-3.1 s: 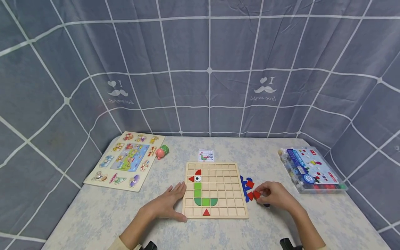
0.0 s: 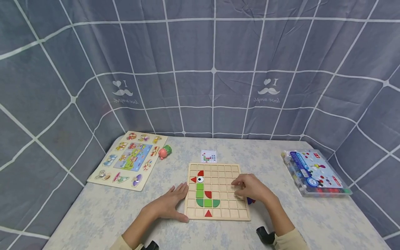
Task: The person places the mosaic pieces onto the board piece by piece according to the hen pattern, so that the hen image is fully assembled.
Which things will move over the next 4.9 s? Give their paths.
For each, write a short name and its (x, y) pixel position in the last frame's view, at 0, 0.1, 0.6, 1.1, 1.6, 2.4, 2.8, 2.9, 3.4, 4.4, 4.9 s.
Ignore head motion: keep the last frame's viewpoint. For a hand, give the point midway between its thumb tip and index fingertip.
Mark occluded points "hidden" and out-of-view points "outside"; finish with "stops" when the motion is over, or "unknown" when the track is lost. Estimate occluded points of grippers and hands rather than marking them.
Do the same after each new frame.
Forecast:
red square mosaic piece: hidden hidden (252, 186) (256, 187) (257, 189) (258, 187) (245, 187) (240, 189) (220, 194) (215, 195) (215, 195)
right hand: (232, 190) (236, 189) (249, 189) (251, 191) (255, 192) (256, 190) (243, 190) (238, 191) (218, 196) (214, 197) (214, 195)

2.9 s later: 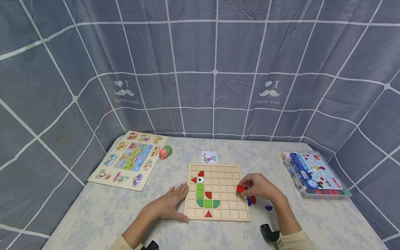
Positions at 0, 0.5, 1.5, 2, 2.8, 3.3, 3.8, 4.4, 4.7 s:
red square mosaic piece: (241, 190) (220, 194) (216, 196) stops
right hand: (238, 192) (218, 196) (214, 197) (215, 195) (244, 199) (252, 204) (253, 204) (252, 202) (244, 202)

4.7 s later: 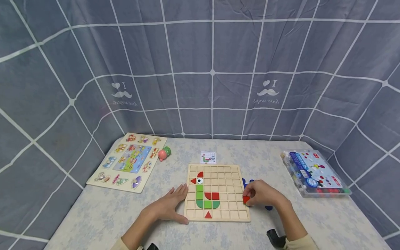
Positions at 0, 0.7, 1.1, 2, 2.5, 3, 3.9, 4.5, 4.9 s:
red quarter-circle mosaic piece: (246, 199) (226, 196) stops
right hand: (244, 202) (223, 199) (220, 199) (220, 197) (238, 182) (250, 181) (255, 185) (256, 189) (256, 189)

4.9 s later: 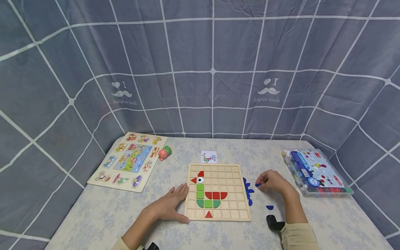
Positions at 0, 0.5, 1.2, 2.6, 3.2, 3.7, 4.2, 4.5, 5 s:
blue semicircle mosaic piece: (258, 185) (256, 181) (229, 189) (224, 189) stops
right hand: (256, 188) (254, 185) (228, 191) (221, 191) (228, 188) (247, 191) (248, 193) (250, 191) (250, 189)

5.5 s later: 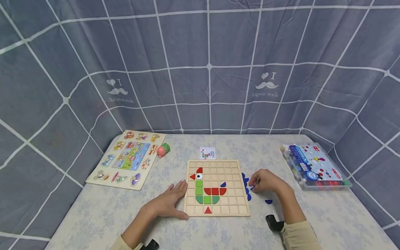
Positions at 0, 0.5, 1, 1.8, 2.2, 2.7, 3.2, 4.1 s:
blue semicircle mosaic piece: (252, 187) (253, 188) (253, 187) (253, 188) (250, 185) (231, 178) stops
right hand: (251, 191) (253, 192) (252, 191) (252, 191) (249, 188) (230, 180) stops

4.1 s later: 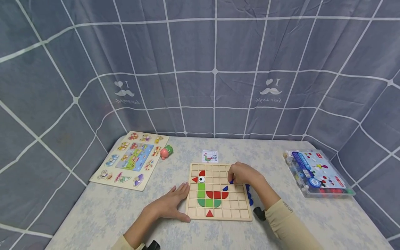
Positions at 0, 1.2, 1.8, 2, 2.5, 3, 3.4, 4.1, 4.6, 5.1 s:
blue semicircle mosaic piece: hidden (251, 186) (252, 186) (252, 186) (248, 185) (235, 188) stops
right hand: (230, 184) (249, 189) (251, 190) (250, 189) (247, 187) (233, 190) (232, 191) (231, 192) (236, 187) (243, 180)

